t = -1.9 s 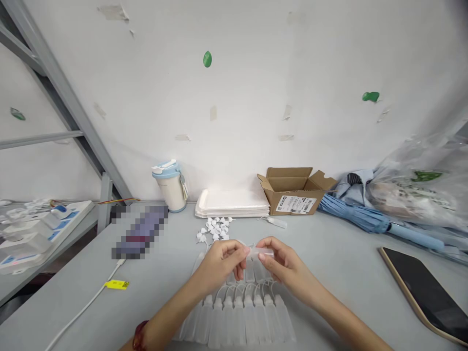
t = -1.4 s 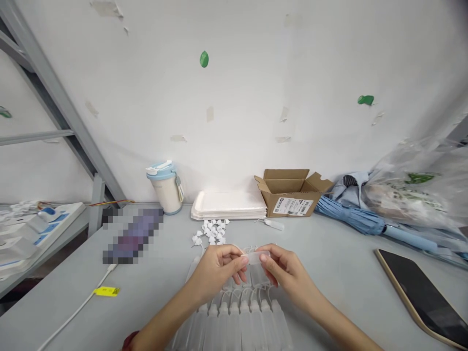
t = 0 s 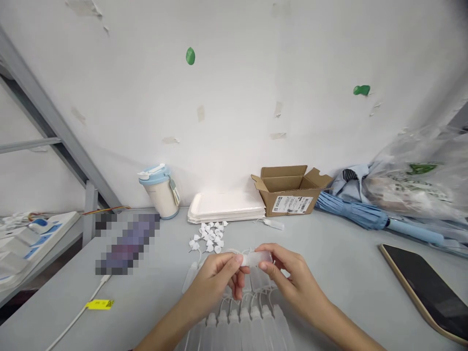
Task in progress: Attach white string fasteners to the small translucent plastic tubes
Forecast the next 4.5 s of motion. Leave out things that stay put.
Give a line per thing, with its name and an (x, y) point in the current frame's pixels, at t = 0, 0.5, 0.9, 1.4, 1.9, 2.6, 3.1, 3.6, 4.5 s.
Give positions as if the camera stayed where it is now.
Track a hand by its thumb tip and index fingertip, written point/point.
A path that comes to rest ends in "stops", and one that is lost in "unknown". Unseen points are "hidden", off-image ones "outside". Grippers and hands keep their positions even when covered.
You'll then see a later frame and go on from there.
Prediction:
small translucent plastic tube: (257, 258) (253, 259) (253, 262) (257, 266) (253, 263) (253, 264) (276, 231) stops
left hand: (243, 253)/(247, 279) (246, 258)/(249, 281) (244, 254)/(247, 282) (250, 267)/(246, 297) (246, 254)/(249, 283) (250, 268)/(246, 296) (210, 234)/(215, 236) (217, 249)/(223, 248) (215, 250)/(222, 248)
right hand: (261, 260)/(255, 259) (261, 255)/(264, 273) (258, 264)/(256, 270) (260, 264)/(259, 275) (262, 265)/(253, 260) (259, 256)/(258, 275) (279, 231)/(274, 228) stops

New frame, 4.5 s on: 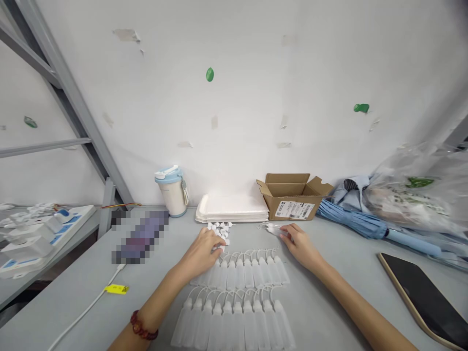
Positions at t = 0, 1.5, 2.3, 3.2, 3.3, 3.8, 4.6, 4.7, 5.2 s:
small translucent plastic tube: (282, 272) (282, 272) (283, 259) (254, 257) (255, 257) (256, 258) (259, 257) stops
small white cap fastener: hidden (228, 242) (227, 242) (243, 252) (245, 254) stops
left hand: (221, 248)/(227, 247) (227, 244)/(229, 245) (228, 244)/(229, 243) (245, 252)/(247, 255) (245, 253)/(248, 258) (248, 256)/(251, 260) (247, 255)/(248, 262) (248, 254)/(247, 266) (250, 252)/(252, 264)
right hand: (283, 234)/(279, 232) (287, 240)/(286, 245) (289, 264)/(302, 269) (260, 255)/(262, 270) (260, 253)/(263, 269) (262, 247)/(258, 258) (257, 256)/(256, 256) (256, 260)/(254, 257) (260, 254)/(254, 257)

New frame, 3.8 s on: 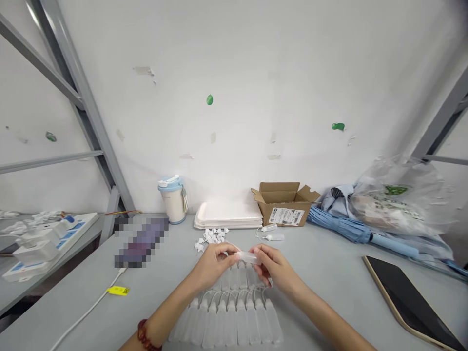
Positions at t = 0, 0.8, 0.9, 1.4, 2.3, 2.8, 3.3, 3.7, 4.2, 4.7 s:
small translucent plastic tube: (249, 257) (251, 255) (251, 256) (252, 254) (250, 257) (256, 260) (253, 262) (248, 256) (275, 232) (275, 240)
small white cap fastener: (239, 254) (239, 254) (240, 254) (241, 251) (241, 254) (244, 258) (242, 260) (239, 255) (266, 228) (266, 240)
left hand: (242, 255)/(244, 259) (241, 254)/(242, 260) (241, 253)/(240, 264) (243, 250)/(245, 262) (242, 249)/(239, 275) (248, 263)/(248, 273) (244, 253)/(240, 284) (243, 256)/(237, 273) (211, 241)/(213, 247) (214, 251)/(214, 257)
right hand: (253, 246)/(251, 258) (248, 253)/(248, 256) (248, 256)/(247, 256) (252, 252)/(248, 257) (255, 265)/(242, 253) (254, 259)/(248, 260) (250, 264)/(252, 278) (248, 250)/(252, 272) (277, 234)/(273, 231) (278, 241)/(272, 233)

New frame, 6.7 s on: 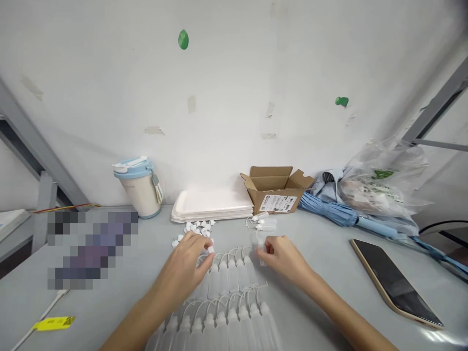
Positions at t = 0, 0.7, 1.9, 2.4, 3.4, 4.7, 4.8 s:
small translucent plastic tube: (261, 251) (244, 261) (243, 265) (242, 265) (246, 264) stops
small white cap fastener: (211, 250) (232, 261) (234, 265) stops
left hand: (210, 252)/(213, 252) (233, 262)/(235, 266) (237, 257)/(234, 281) (236, 270)/(236, 269) (236, 260)/(232, 290) (234, 270)/(236, 274) (234, 266)/(238, 275)
right hand: (261, 251)/(272, 259) (244, 265)/(244, 261) (246, 269)/(240, 258) (255, 270)/(238, 251) (250, 267)/(240, 261) (244, 267)/(241, 263) (244, 268)/(241, 263)

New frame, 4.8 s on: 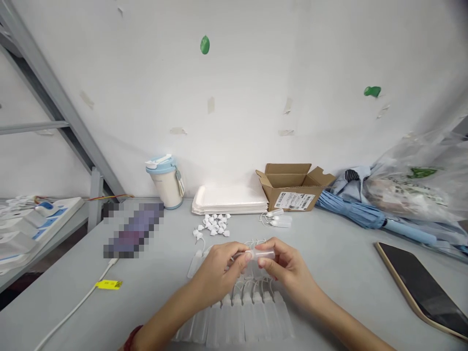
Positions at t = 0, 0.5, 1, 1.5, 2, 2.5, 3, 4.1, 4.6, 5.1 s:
small translucent plastic tube: (263, 254) (262, 257) (286, 227) (289, 228) (289, 230) (289, 230) (288, 236) (288, 236) hidden hidden
small translucent plastic tube: hidden hidden (264, 265) (264, 265) (264, 265) (264, 265) (264, 265) (258, 264) (261, 244) (262, 247)
small white cap fastener: (250, 254) (252, 258) (273, 223) (277, 224) (278, 227) (278, 229) (252, 244) stops
small white cap fastener: hidden hidden hidden hidden hidden (200, 226) (213, 227) (222, 235) (236, 247) (241, 247)
left hand: (250, 255)/(253, 264) (251, 265)/(245, 282) (200, 221)/(206, 221) (197, 235)/(204, 235) (197, 236)/(203, 236) (195, 225)/(204, 222) (212, 229)/(218, 224) (222, 237)/(228, 236) (237, 247)/(243, 246) (243, 246)/(245, 243)
right hand: (259, 258)/(256, 254) (263, 252)/(259, 257) (280, 227)/(284, 227) (284, 228)/(289, 228) (286, 229)/(285, 230) (285, 228)/(285, 229) (266, 262)/(262, 270) (265, 257)/(263, 265) (265, 261)/(258, 261) (262, 253)/(261, 258)

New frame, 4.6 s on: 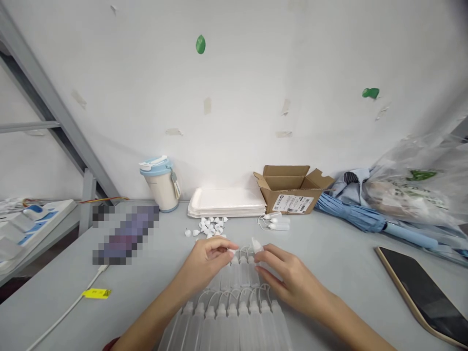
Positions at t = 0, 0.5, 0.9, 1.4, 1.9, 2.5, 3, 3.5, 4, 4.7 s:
small translucent plastic tube: (259, 250) (260, 253) (257, 256) (251, 269) (254, 272) (238, 248) (241, 249) (244, 256) (253, 264) (253, 257)
small white cap fastener: (248, 251) (248, 251) (248, 251) (248, 251) (248, 251) (261, 233) (273, 232) stops
small white cap fastener: (232, 253) (237, 253) (237, 252) (241, 260) (239, 265) (225, 246) (227, 247) (232, 253) (240, 259) (240, 253)
left hand: (234, 253)/(240, 251) (239, 252)/(242, 249) (240, 250)/(242, 249) (241, 258)/(245, 259) (245, 268)/(247, 266) (228, 244)/(231, 246) (229, 246)/(232, 248) (236, 251)/(236, 252) (244, 259)/(240, 259) (242, 254)/(243, 258)
right hand: (263, 268)/(255, 267) (259, 260)/(258, 265) (257, 255)/(261, 257) (255, 267)/(257, 267) (259, 254)/(259, 261) (276, 235)/(269, 231) (285, 236)/(281, 233) (270, 246)/(265, 241) (258, 273)/(250, 257) (258, 267)/(250, 255)

